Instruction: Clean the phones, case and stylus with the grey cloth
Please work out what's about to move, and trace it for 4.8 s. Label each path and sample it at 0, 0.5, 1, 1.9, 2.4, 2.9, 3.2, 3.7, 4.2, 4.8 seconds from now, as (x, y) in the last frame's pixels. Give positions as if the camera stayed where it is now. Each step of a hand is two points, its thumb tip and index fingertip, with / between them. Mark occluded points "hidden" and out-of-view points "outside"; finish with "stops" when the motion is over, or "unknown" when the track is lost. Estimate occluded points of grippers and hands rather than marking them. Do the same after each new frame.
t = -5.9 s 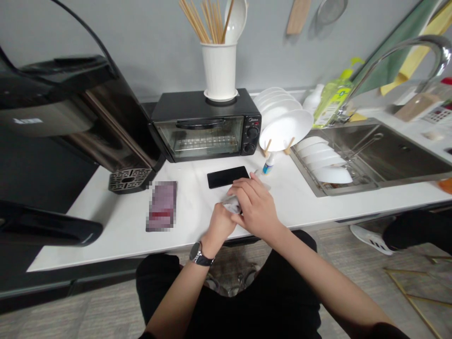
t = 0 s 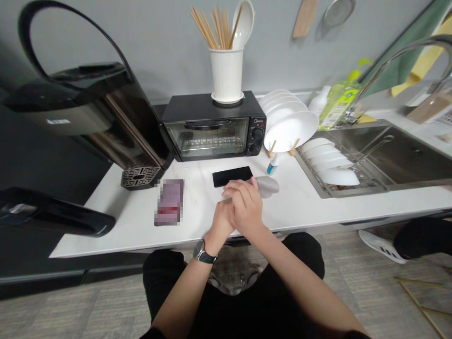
grey cloth: (260, 187) (249, 190) (251, 181) (275, 191) (264, 191) (268, 191) (264, 192) (261, 193) (238, 199) (247, 198)
right hand: (234, 197)/(222, 196) (230, 195)/(231, 187) (218, 197)/(217, 201) (271, 193)/(274, 181) (251, 204)/(249, 189) (256, 202)/(247, 188) (257, 211)/(248, 190) (256, 207)/(243, 190) (229, 225)/(214, 206) (237, 218)/(230, 199)

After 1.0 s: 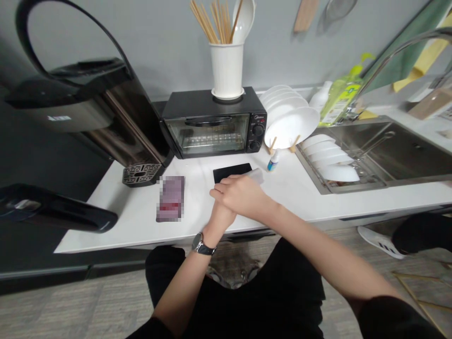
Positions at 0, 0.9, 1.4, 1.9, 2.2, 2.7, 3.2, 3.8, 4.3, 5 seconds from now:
grey cloth: (251, 178) (274, 188) (264, 187) (267, 188) (263, 189) (261, 190) (238, 196) (247, 195) (262, 186) (255, 190)
right hand: (219, 193)/(218, 197) (271, 190)/(274, 178) (251, 200)/(249, 186) (256, 198)/(247, 185) (257, 208)/(248, 187) (256, 203)/(243, 187) (230, 222)/(214, 202) (237, 214)/(230, 195) (260, 194)/(253, 189) (254, 198)/(245, 193)

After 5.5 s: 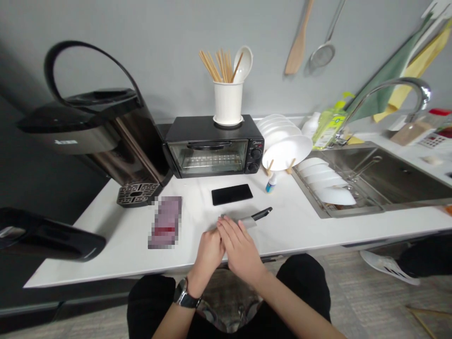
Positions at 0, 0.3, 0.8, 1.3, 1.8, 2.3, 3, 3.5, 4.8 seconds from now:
grey cloth: (242, 223) (264, 213) (241, 221) (243, 224) (261, 212) (240, 221) (239, 219) (262, 211) (264, 207)
left hand: (221, 234)/(229, 233) (229, 230)/(236, 224) (221, 235)/(229, 233) (227, 233)/(235, 227) (231, 228)/(234, 225) unknown
right hand: (231, 242)/(219, 225) (265, 220)/(257, 214) (237, 236)/(224, 225) (238, 241)/(235, 220) (249, 222)/(256, 210) (217, 260)/(222, 225) (211, 259)/(215, 228) (247, 222)/(260, 206) (252, 216)/(258, 203)

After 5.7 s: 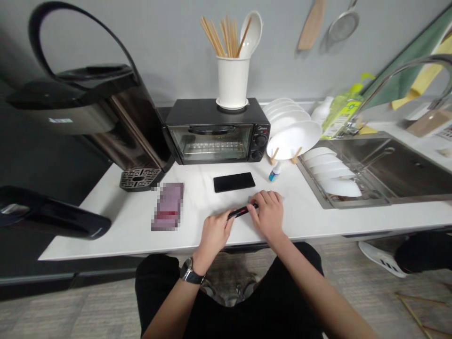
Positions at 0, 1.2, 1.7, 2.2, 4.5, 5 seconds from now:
grey cloth: (264, 200) (270, 194) (239, 207) (241, 209) (244, 197) (246, 190)
right hand: (244, 205)/(250, 205) (250, 212)/(255, 201) (217, 239)/(224, 207) (202, 245)/(215, 212) (245, 196)/(240, 189) (251, 193)/(238, 183)

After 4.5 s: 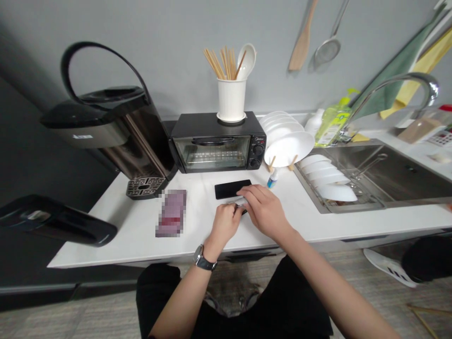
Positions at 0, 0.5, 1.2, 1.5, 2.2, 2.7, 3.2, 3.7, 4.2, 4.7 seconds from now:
grey cloth: (243, 202) (244, 196) (241, 201) (245, 199) (250, 197) (248, 201) (251, 197) (251, 197) (247, 201) (251, 195)
right hand: (244, 200)/(239, 194) (249, 198)/(237, 189) (250, 202)/(240, 198) (232, 205)/(229, 207) (254, 201)/(240, 191) (253, 203)/(238, 196) (253, 202)/(243, 190) (256, 201)/(242, 193) (253, 199)/(239, 190) (255, 199)/(238, 185)

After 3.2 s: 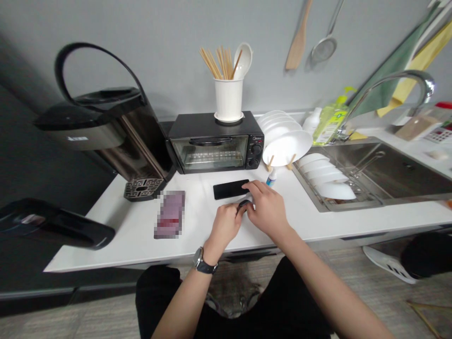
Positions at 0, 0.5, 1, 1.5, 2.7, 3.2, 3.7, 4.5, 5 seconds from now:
right hand: (252, 202)/(242, 191) (255, 201)/(240, 194) (252, 200)/(238, 191) (254, 199)/(237, 186) (239, 207)/(224, 199) (250, 202)/(235, 192) (247, 204)/(232, 196) (242, 208)/(227, 197) (247, 208)/(230, 196)

